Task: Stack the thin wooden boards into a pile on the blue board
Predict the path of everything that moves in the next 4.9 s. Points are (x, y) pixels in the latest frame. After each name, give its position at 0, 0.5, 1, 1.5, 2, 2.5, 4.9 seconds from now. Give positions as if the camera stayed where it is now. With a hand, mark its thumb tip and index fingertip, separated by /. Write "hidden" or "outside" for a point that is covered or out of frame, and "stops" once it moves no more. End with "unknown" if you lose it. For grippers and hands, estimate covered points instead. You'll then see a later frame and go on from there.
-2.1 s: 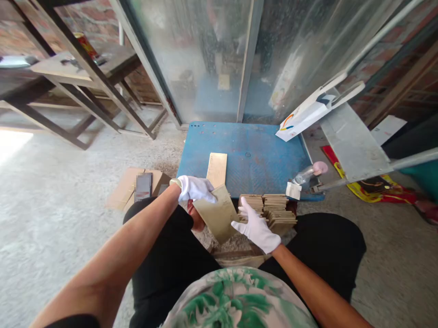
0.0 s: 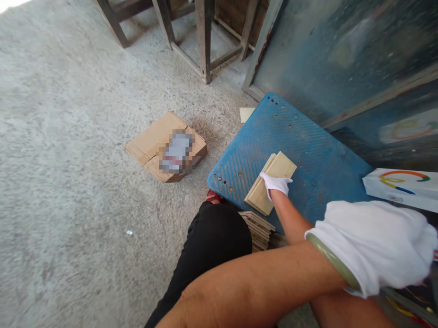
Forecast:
thin pale wooden board: hidden (267, 183) (300, 235) (300, 235) (300, 235) (300, 235) hidden

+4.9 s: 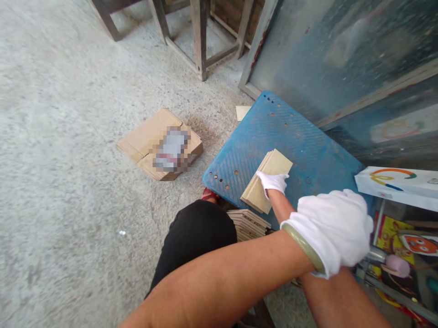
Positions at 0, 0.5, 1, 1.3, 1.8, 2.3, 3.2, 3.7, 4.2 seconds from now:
thin pale wooden board: hidden (266, 181) (275, 174) stops
thin pale wooden board: hidden hidden hidden hidden hidden hidden (236, 250) (277, 273) (330, 239)
left hand: (369, 220)/(351, 216) (366, 214)/(354, 212) (331, 191)/(319, 185) (323, 200)/(310, 189) (318, 207)/(304, 194) (313, 214)/(299, 199) (290, 244)/(280, 229) (311, 241)/(295, 225) (337, 229)/(316, 232)

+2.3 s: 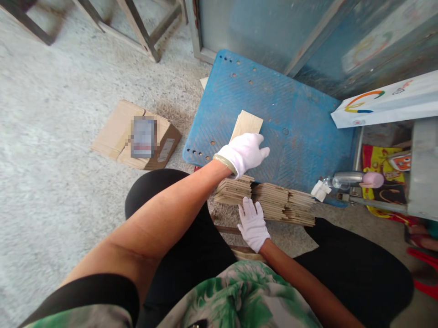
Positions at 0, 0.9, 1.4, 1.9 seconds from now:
thin pale wooden board: hidden (229, 208) (253, 208) (286, 166)
left hand: (269, 150)/(261, 144) (259, 183)/(253, 176) (271, 173)/(262, 168) (284, 153)/(276, 165)
right hand: (238, 223)/(240, 205) (234, 216)/(234, 210) (268, 196)/(267, 197) (329, 139)/(321, 143)

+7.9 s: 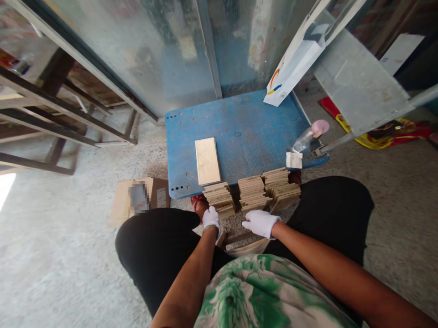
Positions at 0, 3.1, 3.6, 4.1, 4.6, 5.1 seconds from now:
thin pale wooden board: hidden hidden (209, 192) (215, 168) (204, 160) (201, 160)

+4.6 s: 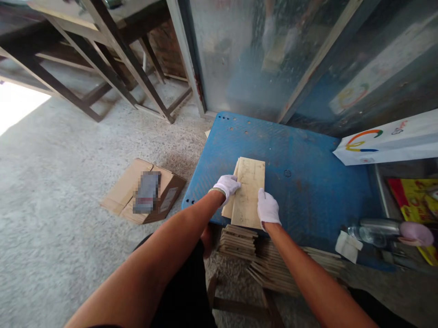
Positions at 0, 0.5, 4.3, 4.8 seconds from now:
thin speckled wooden board: hidden hidden (237, 274) (235, 293)
left hand: (241, 188)/(243, 185) (237, 186)/(239, 183) (236, 296)/(231, 283) (230, 289)/(226, 283)
right hand: (263, 190)/(256, 200) (255, 189)/(253, 197) (247, 287)/(247, 267) (249, 287)/(243, 275)

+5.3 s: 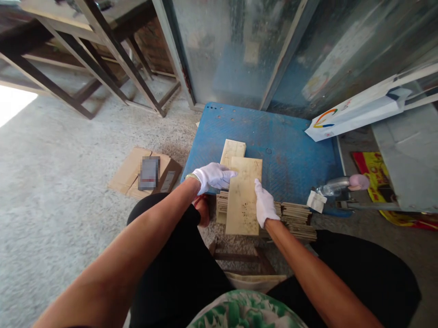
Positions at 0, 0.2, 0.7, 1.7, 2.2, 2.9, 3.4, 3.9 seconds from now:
thin speckled wooden board: (244, 195) (245, 181) (234, 165) (231, 163) stops
left hand: (238, 177)/(235, 181) (234, 171)/(234, 174) (229, 154)/(225, 155) (227, 146)/(222, 146) (211, 151)/(205, 150) (216, 161)/(210, 157) (216, 162)/(210, 158) (216, 166)/(211, 161)
right hand: (256, 181)/(250, 186) (254, 164)/(250, 176) (242, 158)/(241, 164) (243, 157)/(244, 160) (243, 219)/(243, 211) (238, 225)/(240, 214) (238, 222)/(239, 219) (235, 232)/(234, 227)

